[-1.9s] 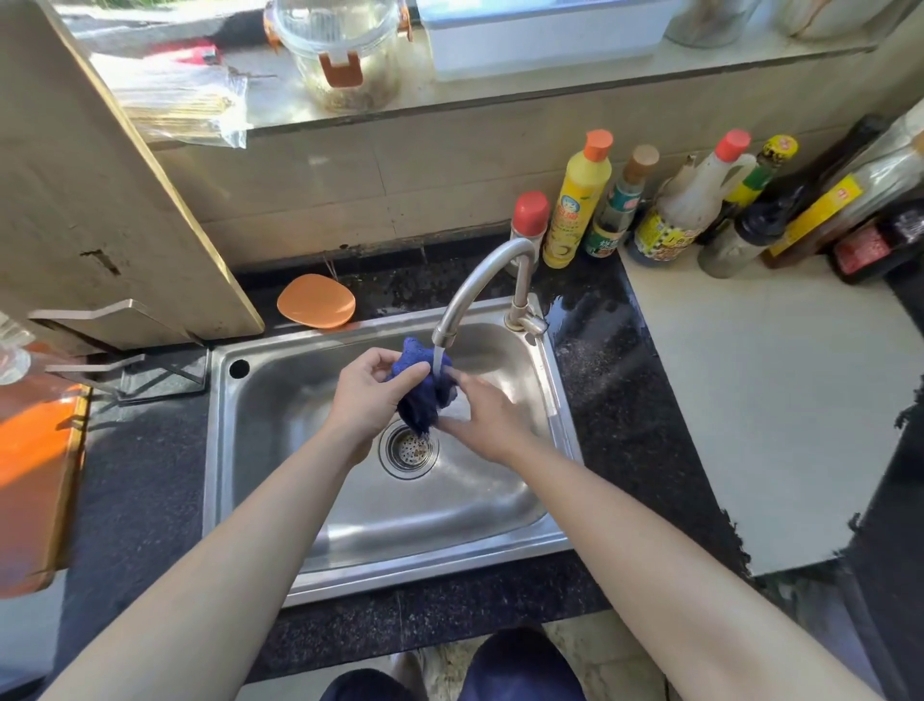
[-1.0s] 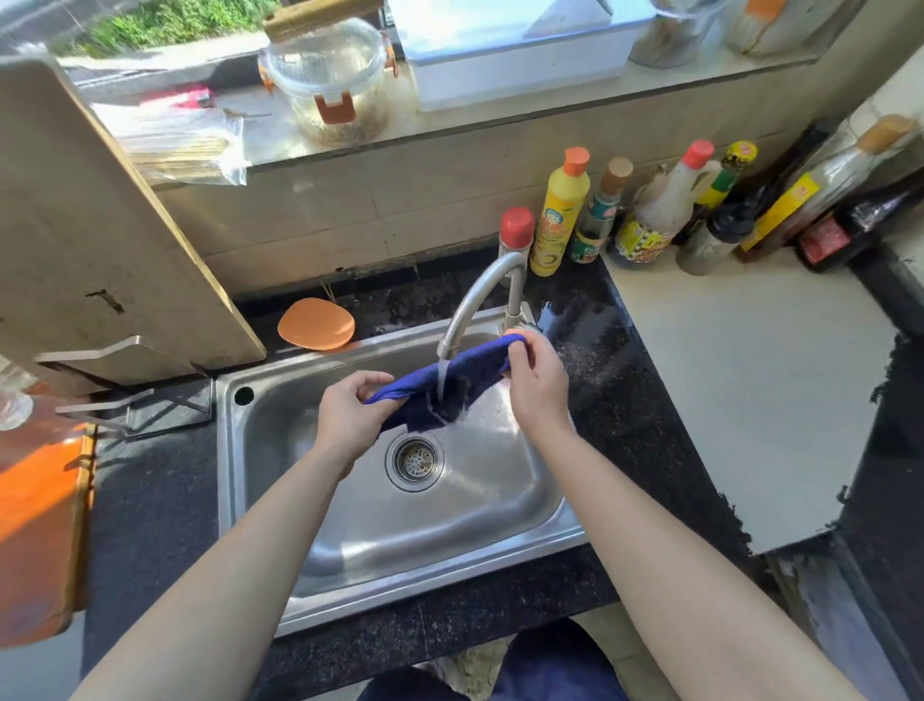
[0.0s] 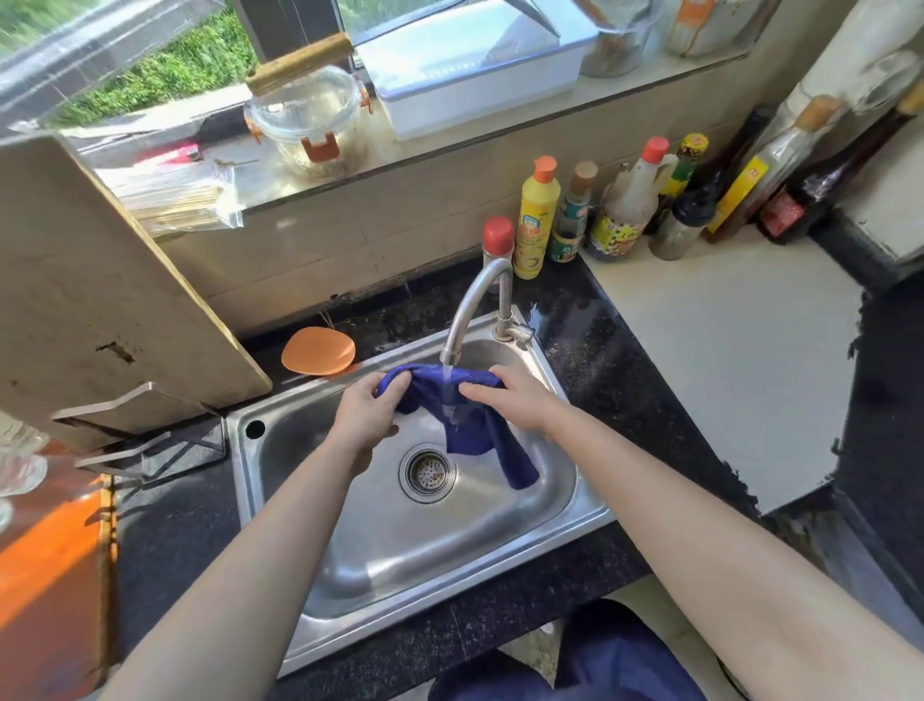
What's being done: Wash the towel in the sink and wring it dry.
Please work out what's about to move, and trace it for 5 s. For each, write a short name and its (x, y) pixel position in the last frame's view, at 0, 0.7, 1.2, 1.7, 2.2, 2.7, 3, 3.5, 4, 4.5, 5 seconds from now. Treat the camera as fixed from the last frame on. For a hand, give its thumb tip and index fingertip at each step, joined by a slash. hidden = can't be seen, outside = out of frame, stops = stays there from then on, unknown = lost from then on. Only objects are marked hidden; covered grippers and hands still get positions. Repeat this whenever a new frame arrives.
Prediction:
blue towel: (465, 415) (418, 416) (416, 412) (429, 418) (424, 406) (426, 420) (439, 409) (453, 416) (434, 413) (432, 411) (443, 417)
left hand: (407, 373)/(410, 384) (411, 388)/(396, 379) (409, 410)/(395, 381) (415, 428)/(395, 383) (408, 405)/(401, 375) (395, 398)/(403, 398) (374, 378)/(420, 399) (375, 382)/(405, 396) (384, 391)/(425, 407) (370, 374)/(405, 391) (385, 374)/(419, 395)
right hand: (458, 389)/(476, 398) (451, 449)/(466, 400) (447, 431)/(424, 412) (445, 416)/(434, 390) (442, 445)/(445, 407) (451, 393)/(440, 399) (406, 417)/(439, 383) (434, 403)/(450, 397) (421, 406)/(436, 380) (408, 412)/(425, 394) (430, 406)/(448, 407)

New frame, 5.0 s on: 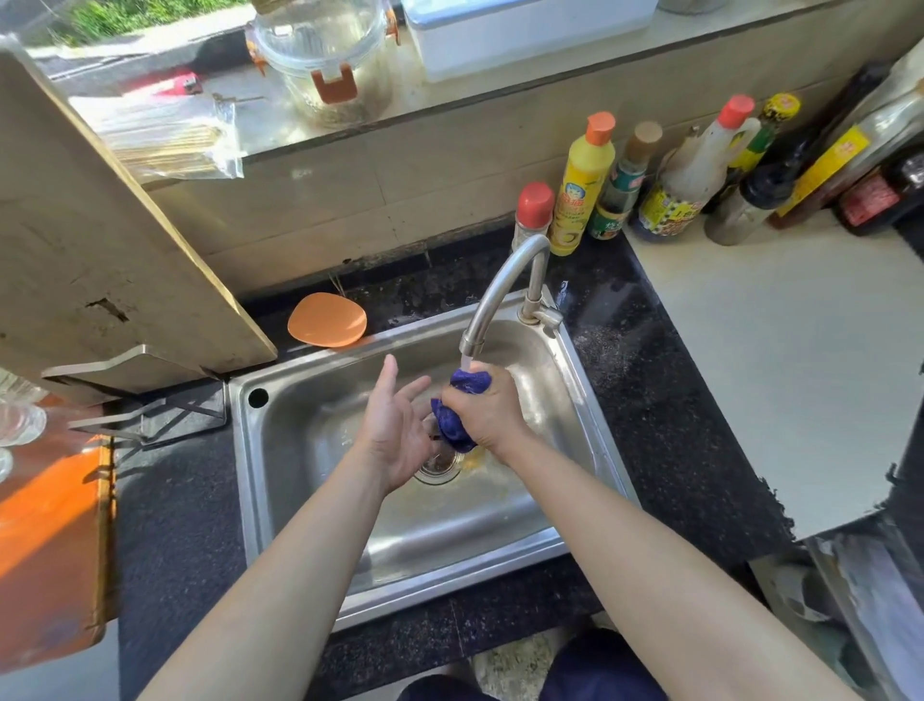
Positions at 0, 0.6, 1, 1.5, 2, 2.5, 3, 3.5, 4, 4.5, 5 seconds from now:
blue towel: (458, 409) (462, 394) (460, 402) (454, 388) (445, 389) (437, 394) (444, 389) (445, 389) (445, 383) (450, 383) (441, 384)
left hand: (397, 357)/(432, 379) (382, 357)/(412, 377) (398, 364)/(434, 390) (444, 377)/(450, 368) (424, 372)/(421, 357) (451, 433)/(429, 358) (437, 403)/(438, 371) (431, 392)/(436, 383) (447, 409)/(432, 383) (443, 395)/(430, 358) (439, 388)/(437, 366)
right hand: (444, 395)/(463, 399) (440, 374)/(464, 380) (443, 397)/(461, 374) (457, 358)/(469, 371) (439, 380)/(457, 360) (437, 368)/(446, 380) (458, 393)/(452, 375) (463, 378)/(454, 369) (449, 383)/(453, 354) (462, 392)/(470, 354) (461, 378)/(455, 365)

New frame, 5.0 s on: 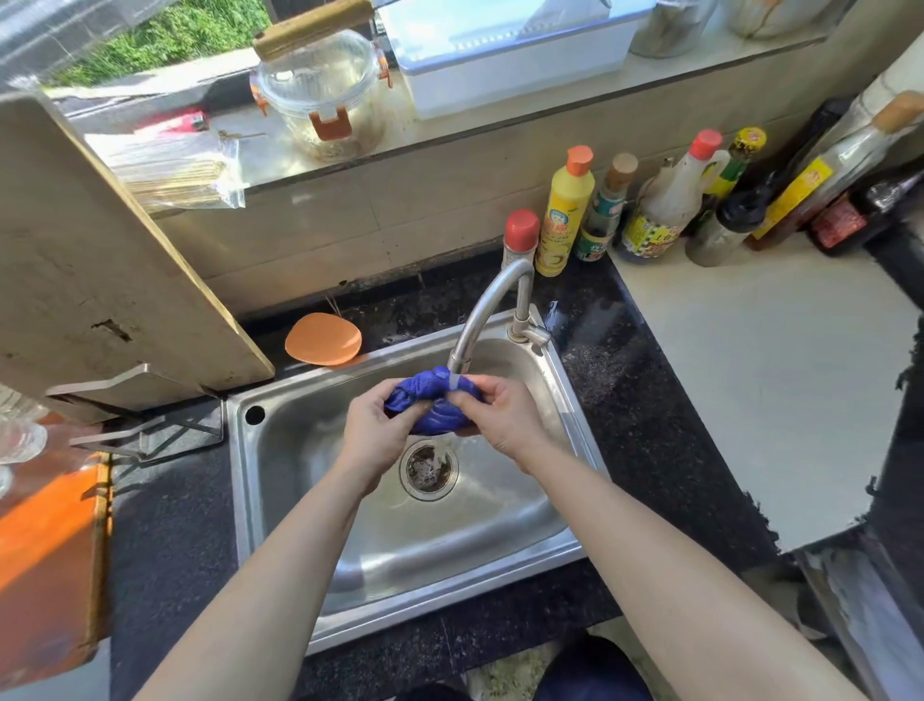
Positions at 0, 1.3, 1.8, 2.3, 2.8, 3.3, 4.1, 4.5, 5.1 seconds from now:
blue towel: (432, 400) (442, 429) (445, 440) (434, 445) (432, 469) (432, 483) (446, 441) (475, 452) (446, 484)
left hand: (429, 404)/(428, 383) (441, 435)/(414, 399) (442, 448)/(418, 405) (417, 458)/(410, 419) (401, 497)/(413, 466) (443, 480)/(440, 473) (431, 472)/(413, 451) (402, 437)/(403, 436) (401, 486)/(400, 486)
right hand: (451, 395)/(446, 382) (519, 370)/(536, 336) (540, 321)/(555, 309) (463, 413)/(445, 439) (470, 430)/(455, 445) (452, 418)/(433, 435) (497, 382)/(473, 377) (524, 381)/(574, 326) (536, 429)/(538, 424)

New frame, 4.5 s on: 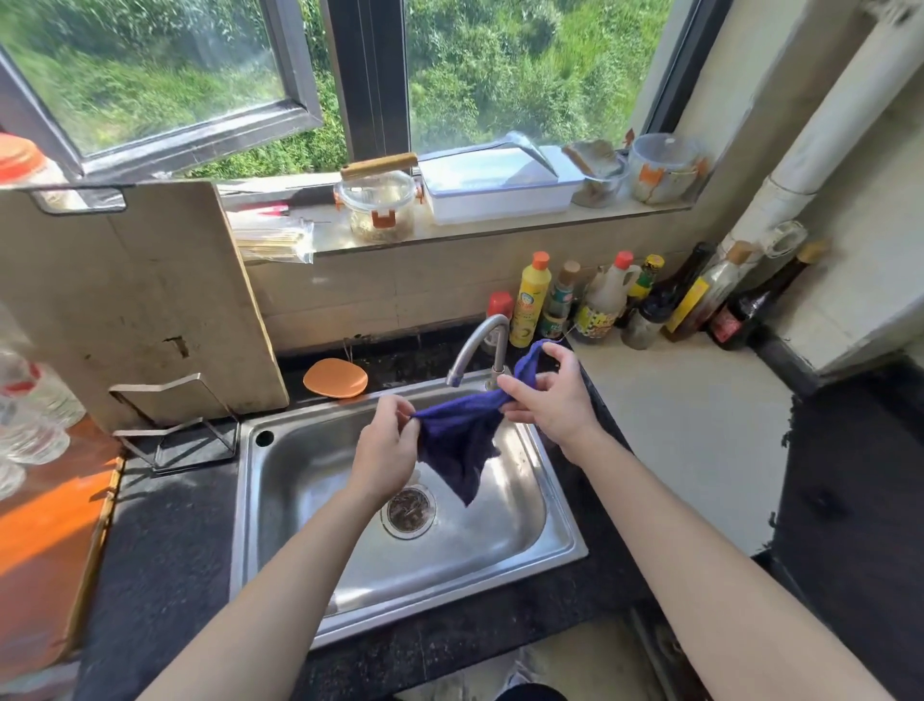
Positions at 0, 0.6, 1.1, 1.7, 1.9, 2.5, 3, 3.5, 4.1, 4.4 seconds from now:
blue towel: (465, 434) (440, 461) (448, 474) (455, 427) (470, 433) (443, 453) (446, 458) (458, 434) (436, 456) (438, 463)
left hand: (411, 421)/(413, 419) (405, 464)/(405, 460) (447, 434)/(449, 433) (466, 473)/(464, 439) (459, 464)/(444, 453) (435, 461)/(426, 417) (426, 445)/(428, 413) (470, 482)/(463, 449) (433, 491)/(429, 460) (406, 471)/(402, 458)
right hand: (502, 378)/(536, 351) (509, 422)/(510, 420) (446, 470)/(453, 429) (480, 403)/(472, 390) (520, 432)/(523, 419) (458, 460)/(452, 428) (449, 463)/(452, 429) (469, 436)/(469, 416) (465, 468)/(462, 436) (467, 463)/(474, 451)

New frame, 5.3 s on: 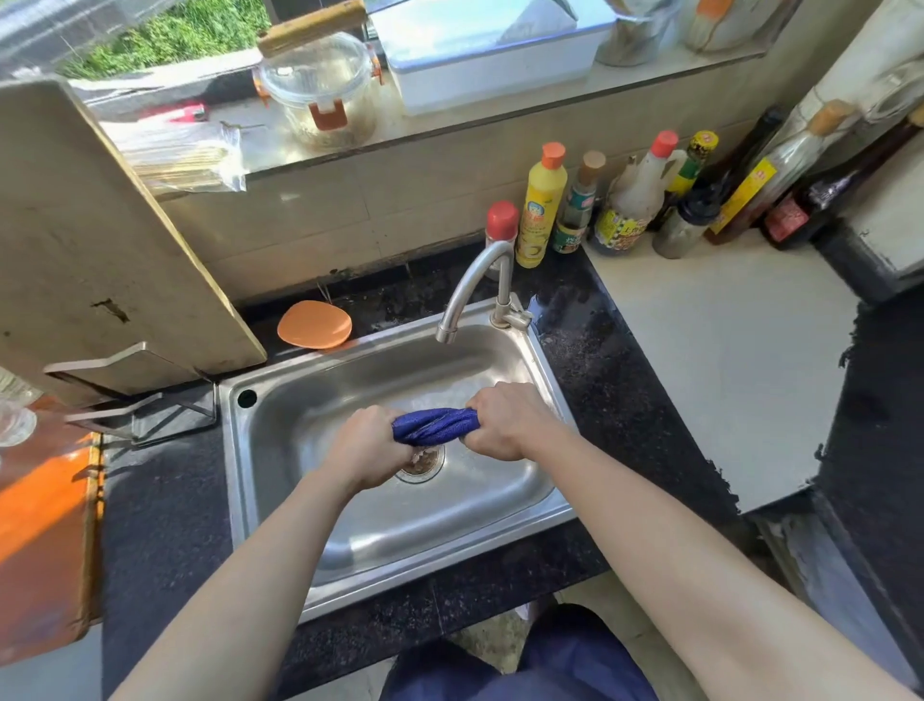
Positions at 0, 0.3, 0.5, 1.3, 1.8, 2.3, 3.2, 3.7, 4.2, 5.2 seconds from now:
blue towel: (435, 425) (434, 421) (426, 422) (422, 410) (414, 409) (419, 410) (412, 419) (419, 420) (420, 419) (381, 417)
left hand: (403, 449)/(400, 453) (436, 434)/(432, 408) (418, 416)/(423, 410) (408, 422)/(411, 406) (411, 422)/(418, 385) (397, 414)/(408, 386) (420, 445)/(418, 382) (403, 427)/(414, 397) (401, 429)/(402, 417) (330, 381)/(349, 378)
right hand: (470, 428)/(488, 430) (456, 438)/(444, 398) (445, 444)/(437, 397) (439, 415)/(439, 406) (445, 408)/(436, 368) (426, 401)/(441, 428) (473, 397)/(423, 391) (435, 418)/(459, 407) (428, 416)/(462, 420) (415, 397)/(420, 373)

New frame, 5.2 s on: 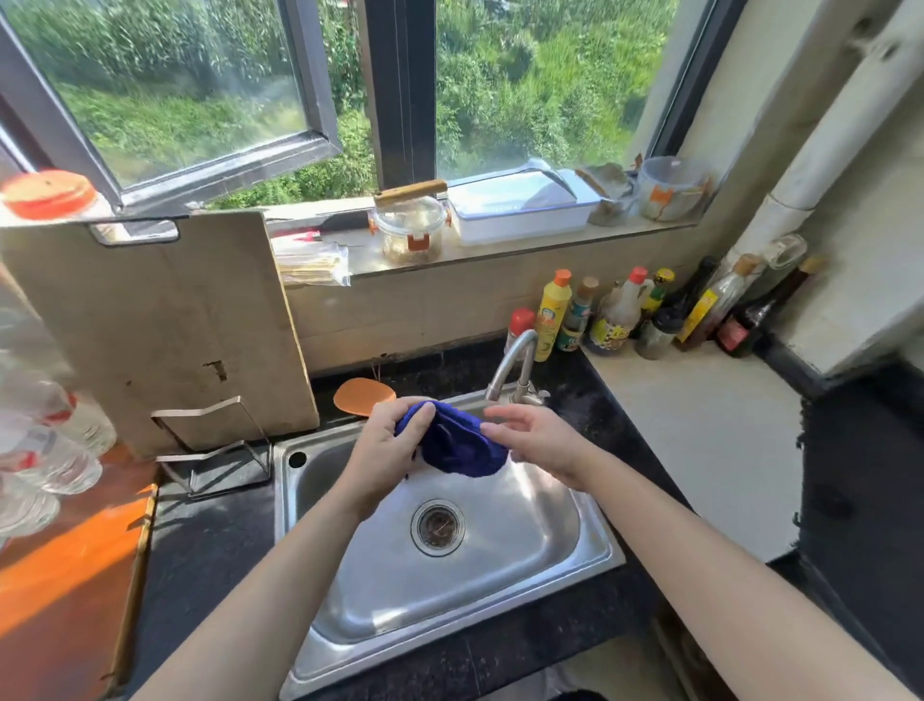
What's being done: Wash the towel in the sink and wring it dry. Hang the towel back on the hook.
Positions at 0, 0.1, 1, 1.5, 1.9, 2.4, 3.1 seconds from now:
blue towel: (458, 442) (449, 452) (467, 519) outside hidden hidden hidden
left hand: (428, 407)/(441, 406) (428, 400)/(439, 398) (400, 517)/(396, 527) outside unknown
right hand: (483, 428)/(480, 416) (482, 430)/(475, 436) (465, 468)/(462, 474) outside unknown

